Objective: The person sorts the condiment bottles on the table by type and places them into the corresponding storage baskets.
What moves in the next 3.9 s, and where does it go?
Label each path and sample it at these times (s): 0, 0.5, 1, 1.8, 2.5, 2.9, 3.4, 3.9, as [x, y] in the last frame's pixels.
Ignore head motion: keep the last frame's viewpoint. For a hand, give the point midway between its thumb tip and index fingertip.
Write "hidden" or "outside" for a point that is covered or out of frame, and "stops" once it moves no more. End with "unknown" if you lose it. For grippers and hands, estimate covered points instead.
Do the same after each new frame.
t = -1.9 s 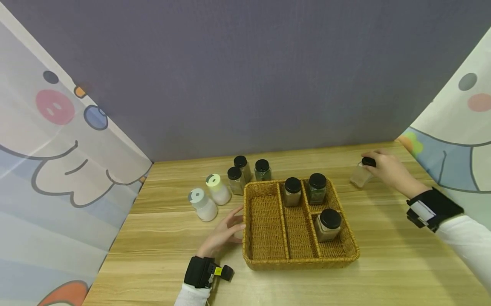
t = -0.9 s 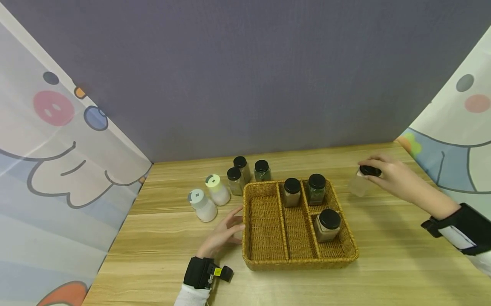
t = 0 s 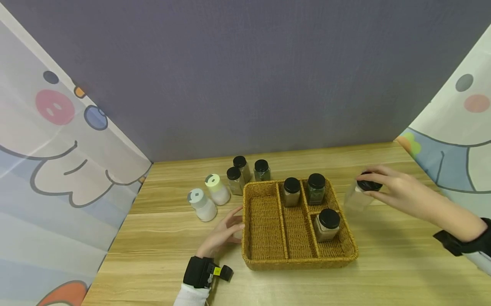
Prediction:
black-lidded jar of pale powder: [362, 195] [363, 203] [361, 214] [356, 230] [346, 237] [340, 239] [338, 241] [336, 241]
right hand: [367, 188] [368, 201] [367, 216] [361, 239] [350, 248] [344, 251] [340, 251] [337, 254]

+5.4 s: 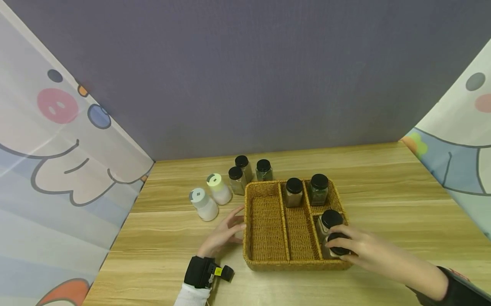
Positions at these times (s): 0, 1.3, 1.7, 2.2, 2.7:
right hand: [335, 259] [333, 244] [328, 218] [301, 178] [278, 161]

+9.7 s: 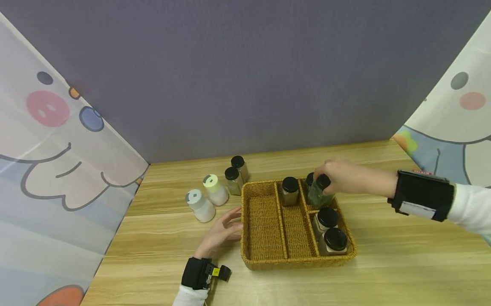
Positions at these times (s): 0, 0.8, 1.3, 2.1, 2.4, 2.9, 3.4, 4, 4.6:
right hand: [322, 190] [319, 196] [317, 199] [317, 203] [316, 203] [315, 204] [315, 202] [321, 192] [333, 182]

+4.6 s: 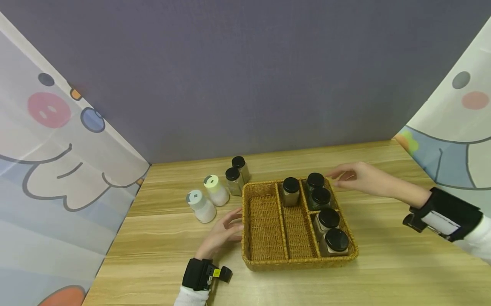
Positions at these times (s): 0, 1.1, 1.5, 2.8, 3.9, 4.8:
left hand: [240, 221] [240, 221] [240, 221] [241, 221] [240, 222] [229, 211]
right hand: [334, 182] [355, 189] [351, 199] [345, 208] stops

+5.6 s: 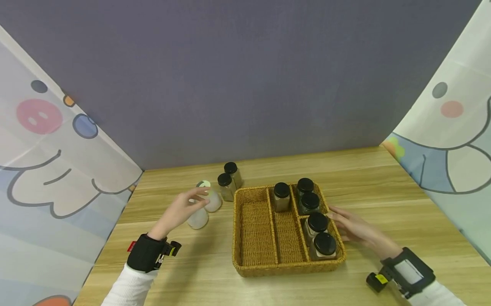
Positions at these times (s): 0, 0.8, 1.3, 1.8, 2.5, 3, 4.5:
white shaker with pale blue cap: [196, 215] [196, 215] [195, 213] [194, 212] [195, 212] [195, 212] [205, 209]
left hand: [206, 197] [198, 202] [195, 204] [193, 205] [193, 206] [193, 207] [203, 203]

